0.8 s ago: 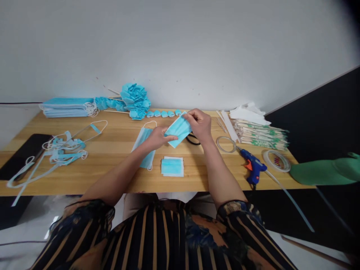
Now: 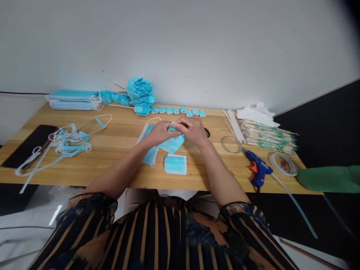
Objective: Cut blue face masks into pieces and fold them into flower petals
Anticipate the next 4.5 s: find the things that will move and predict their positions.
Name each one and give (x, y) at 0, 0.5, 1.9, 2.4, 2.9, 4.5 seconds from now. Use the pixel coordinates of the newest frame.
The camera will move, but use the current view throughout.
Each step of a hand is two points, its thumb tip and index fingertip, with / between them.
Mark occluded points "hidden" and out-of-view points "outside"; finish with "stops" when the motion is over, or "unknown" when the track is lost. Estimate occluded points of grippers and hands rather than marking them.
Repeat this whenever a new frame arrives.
blue face mask piece: (173, 140) (165, 118) (169, 127) (158, 120) (158, 120) hidden
black-handled scissors: (205, 132) (205, 132) (205, 132) (190, 129) (193, 130) (182, 122)
left hand: (182, 133)/(175, 133) (167, 110)/(165, 113) (171, 115)/(168, 119) (160, 108)/(158, 110) (156, 109)/(157, 110) unknown
right hand: (172, 122)/(177, 128) (165, 130)/(169, 131) (174, 118)/(180, 131) (190, 127)/(189, 129) (186, 132)/(184, 135) (176, 129)/(178, 118)

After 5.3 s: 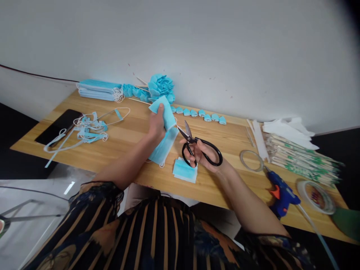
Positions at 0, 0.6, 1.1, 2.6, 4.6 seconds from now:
blue face mask piece: (165, 113) (167, 115) (170, 117) (169, 115) (175, 119)
left hand: (161, 101)/(164, 104) (163, 105)/(165, 104) (165, 107)/(169, 104) (166, 105)/(169, 103) (171, 107)/(175, 109)
right hand: (197, 140)/(180, 144) (195, 139)/(176, 142) (196, 138)/(177, 142) (198, 141)/(176, 141) (197, 137)/(180, 135)

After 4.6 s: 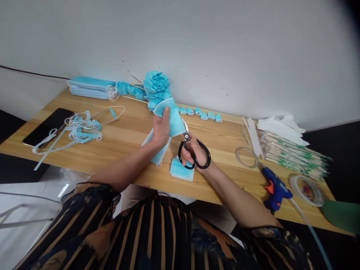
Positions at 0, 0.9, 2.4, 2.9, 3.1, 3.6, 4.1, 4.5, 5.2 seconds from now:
blue face mask piece: (171, 117) (171, 116) (176, 120) (176, 120) (175, 119) (176, 121) (176, 119) (178, 121) (179, 122)
left hand: (167, 105)/(171, 107) (173, 103)/(170, 105) (177, 109)/(176, 112) (177, 109)/(177, 112) (176, 108)/(175, 110) (180, 110)/(178, 112) (179, 108)/(177, 110) (181, 111)/(178, 108) (182, 110)/(178, 108)
right hand: (194, 135)/(176, 133) (199, 136)/(175, 140) (193, 134)/(179, 125) (192, 135)/(180, 124) (197, 134)/(177, 128) (199, 134)/(176, 134) (196, 135)/(181, 135) (196, 134)/(185, 141) (198, 134)/(188, 146)

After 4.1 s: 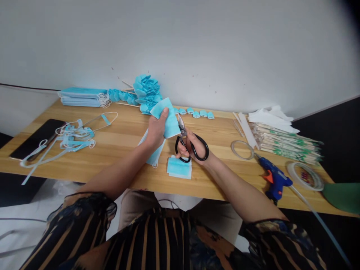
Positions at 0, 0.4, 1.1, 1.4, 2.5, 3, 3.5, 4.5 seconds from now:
left hand: (169, 106)/(168, 109) (171, 109)/(169, 108) (172, 108)/(169, 108) (173, 110)/(169, 110) (170, 109)/(169, 109) (171, 109)/(171, 110) (174, 110)/(172, 113) (174, 111)/(174, 114)
right hand: (187, 129)/(173, 133) (187, 128)/(178, 138) (189, 127)/(181, 143) (188, 127)/(177, 138) (186, 128)/(173, 126) (194, 128)/(170, 135) (194, 126)/(172, 129) (190, 127)/(177, 131)

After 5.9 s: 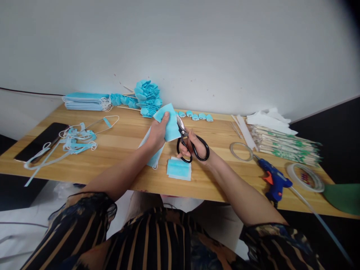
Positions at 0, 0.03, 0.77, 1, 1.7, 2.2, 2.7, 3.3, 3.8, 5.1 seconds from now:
blue face mask piece: (169, 122) (169, 122) (172, 124) (174, 125) (175, 126) (175, 127) (175, 127) (176, 129) stops
black-handled scissors: (187, 140) (187, 139) (189, 139) (190, 138) (190, 138) (189, 138) (190, 137) (191, 136) stops
left hand: (169, 111)/(169, 113) (168, 111)/(169, 113) (169, 112)/(171, 116) (172, 114)/(173, 121) (174, 114)/(174, 124) (173, 114)/(173, 122) (174, 115)/(174, 123) (177, 117)/(177, 124) stops
right hand: (190, 129)/(170, 135) (190, 129)/(170, 135) (191, 128)/(172, 129) (194, 126)/(174, 129) (189, 128)/(176, 125) (189, 127)/(177, 124) (197, 126)/(175, 129) (196, 126)/(176, 127) stops

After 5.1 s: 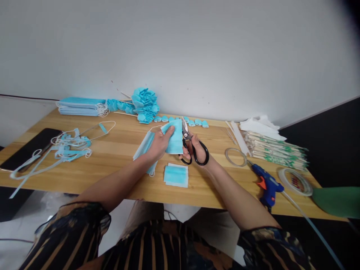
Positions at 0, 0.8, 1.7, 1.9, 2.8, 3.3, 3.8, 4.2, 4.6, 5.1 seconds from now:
blue face mask piece: (174, 137) (174, 136) (178, 145) (179, 143) (188, 132) (187, 128) (184, 128) (189, 132) (189, 135) (192, 138)
black-handled scissors: (190, 143) (191, 142) (221, 143) stops
left hand: (176, 125)/(175, 131) (176, 125)/(175, 129) (183, 136)/(178, 141) (184, 136)/(176, 142) (182, 132)/(181, 134) (177, 126)/(177, 127) (177, 126)/(177, 126) (188, 140)/(180, 142) (186, 141)/(179, 144) (194, 151)/(184, 156)
right hand: (194, 133)/(174, 132) (194, 132)/(177, 127) (176, 134)/(173, 129) (176, 124)/(181, 129) (201, 118)/(202, 126) (212, 114)/(196, 124) (196, 119)/(197, 128) (199, 118)/(197, 121) (197, 119)/(198, 127) (197, 119)/(198, 126)

